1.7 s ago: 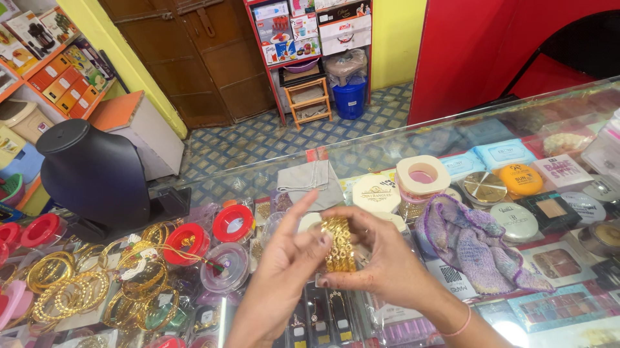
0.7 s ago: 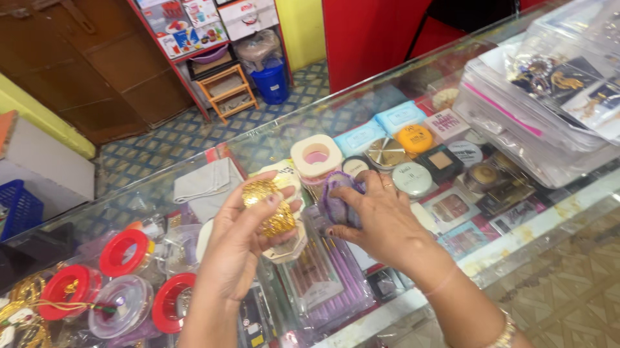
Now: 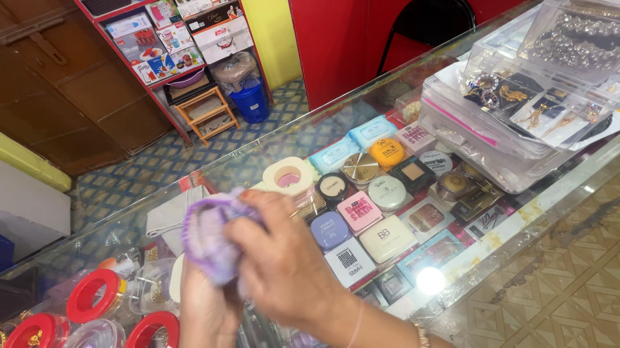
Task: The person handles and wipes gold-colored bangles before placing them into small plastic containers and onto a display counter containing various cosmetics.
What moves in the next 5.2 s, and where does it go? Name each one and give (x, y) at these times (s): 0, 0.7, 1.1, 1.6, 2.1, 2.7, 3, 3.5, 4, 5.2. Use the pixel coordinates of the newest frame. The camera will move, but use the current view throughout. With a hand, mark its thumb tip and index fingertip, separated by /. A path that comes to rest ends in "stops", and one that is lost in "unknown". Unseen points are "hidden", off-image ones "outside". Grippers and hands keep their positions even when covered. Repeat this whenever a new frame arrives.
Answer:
wide stack of patterned gold bangles: (222, 239) (208, 244) (193, 255) (171, 272) (186, 264) (202, 255) (198, 246) (207, 246) (221, 238) (247, 220)
purple knitted cloth: (217, 235) (251, 223) (196, 257) (192, 262) (183, 282) (284, 214) (301, 241) (303, 270) stops
left hand: (199, 230)/(220, 212) (177, 230)/(208, 212) (258, 283)/(199, 196) (208, 283)/(199, 221) (251, 300)/(208, 206) (232, 277)/(186, 205) (214, 255)/(199, 215) (203, 237)/(221, 216) (177, 231)/(217, 219) (214, 244)/(209, 246)
right hand: (242, 248)/(231, 228) (278, 235)/(271, 220) (245, 251)/(207, 255) (251, 263)/(222, 258) (258, 265)/(235, 260) (309, 214)/(295, 212) (301, 242)/(294, 223) (226, 275)/(231, 264) (232, 263)/(232, 266) (262, 238)/(257, 241)

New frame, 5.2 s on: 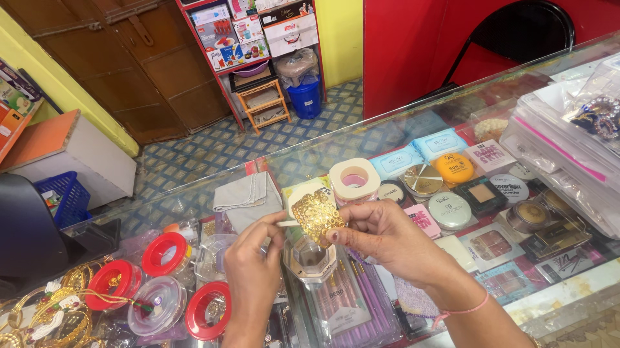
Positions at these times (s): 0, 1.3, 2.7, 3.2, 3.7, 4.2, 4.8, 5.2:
wide stack of patterned gold bangles: (319, 216) (308, 244) (313, 245) (313, 249) (315, 248) (323, 202) stops
clear bangle box with cream octagonal lid: (312, 259) (304, 244) (309, 244) (309, 247) (314, 244) (318, 251) stops
left hand: (280, 233)/(276, 235) (311, 280)/(286, 214) (315, 280)/(288, 213) (312, 280)/(288, 214) (309, 273)/(284, 219) (310, 280)/(302, 241) (313, 274)/(312, 246) (321, 281)/(310, 244)
right hand: (333, 237)/(325, 239) (331, 270)/(319, 262) (338, 267)/(327, 262) (336, 268)/(325, 262) (341, 240)/(331, 231) (342, 236)/(330, 225) (339, 254)/(331, 240) (339, 253)/(327, 234)

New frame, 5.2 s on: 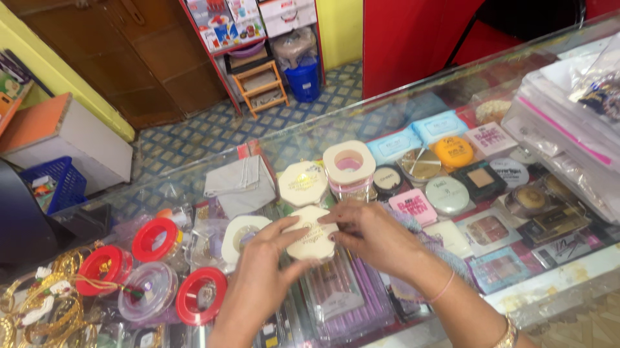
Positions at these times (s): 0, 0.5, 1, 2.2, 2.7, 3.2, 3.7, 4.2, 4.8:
clear bangle box with cream octagonal lid: (311, 235) (307, 219) (304, 171) (306, 178) stops
bunch of thin gold bangles: outside outside outside outside outside outside outside outside (75, 318)
left hand: (314, 265)/(303, 228) (320, 245)/(299, 189) (309, 195)/(302, 145) (175, 262)/(167, 258) (90, 340)/(85, 325) outside outside outside outside/(39, 326)
right hand: (333, 237)/(321, 218) (345, 209)/(332, 193) (346, 162)/(322, 147) (207, 233)/(198, 224) (114, 311)/(102, 301) (70, 347)/(66, 334) outside/(76, 347) outside/(77, 346) (93, 314)/(94, 317)

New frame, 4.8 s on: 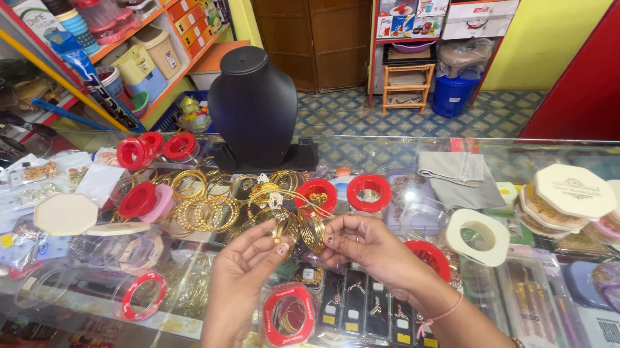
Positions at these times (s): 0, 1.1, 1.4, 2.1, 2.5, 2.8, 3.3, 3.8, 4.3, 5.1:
purple knitted cloth: outside outside outside outside (616, 302) (589, 295) (600, 310) (583, 305) outside (602, 250)
bunch of thin gold bangles: (299, 232) (439, 235) (497, 231) (597, 233) (582, 247) (567, 243) (610, 285) (598, 281) (554, 241) (516, 216)
left hand: (281, 251)/(274, 226) (437, 254)/(433, 233) (502, 256)/(498, 237) (600, 259)/(594, 239) (579, 266)/(582, 254) (558, 263)/(564, 256) (599, 306)/(605, 297) (593, 306)/(594, 296) (539, 254)/(544, 246) (480, 217)/(484, 203)
right hand: (330, 237)/(325, 240) (455, 274)/(449, 269) (503, 280)/(495, 273) (607, 285)/(606, 270) outside/(618, 280) outside (619, 248)/(582, 231) (608, 242)/(574, 241) outside outside

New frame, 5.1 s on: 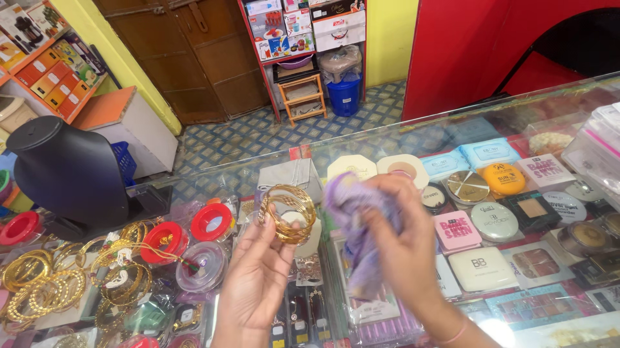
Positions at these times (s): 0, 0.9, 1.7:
purple knitted cloth: (360, 220) (380, 215) (350, 258)
bunch of thin gold bangles: (288, 214) (305, 225) (308, 229)
left hand: (264, 222)/(272, 207) (294, 230)/(302, 217) (301, 254)/(309, 233)
right hand: (364, 214)/(363, 191) (385, 217)/(373, 195) (351, 229)/(321, 194)

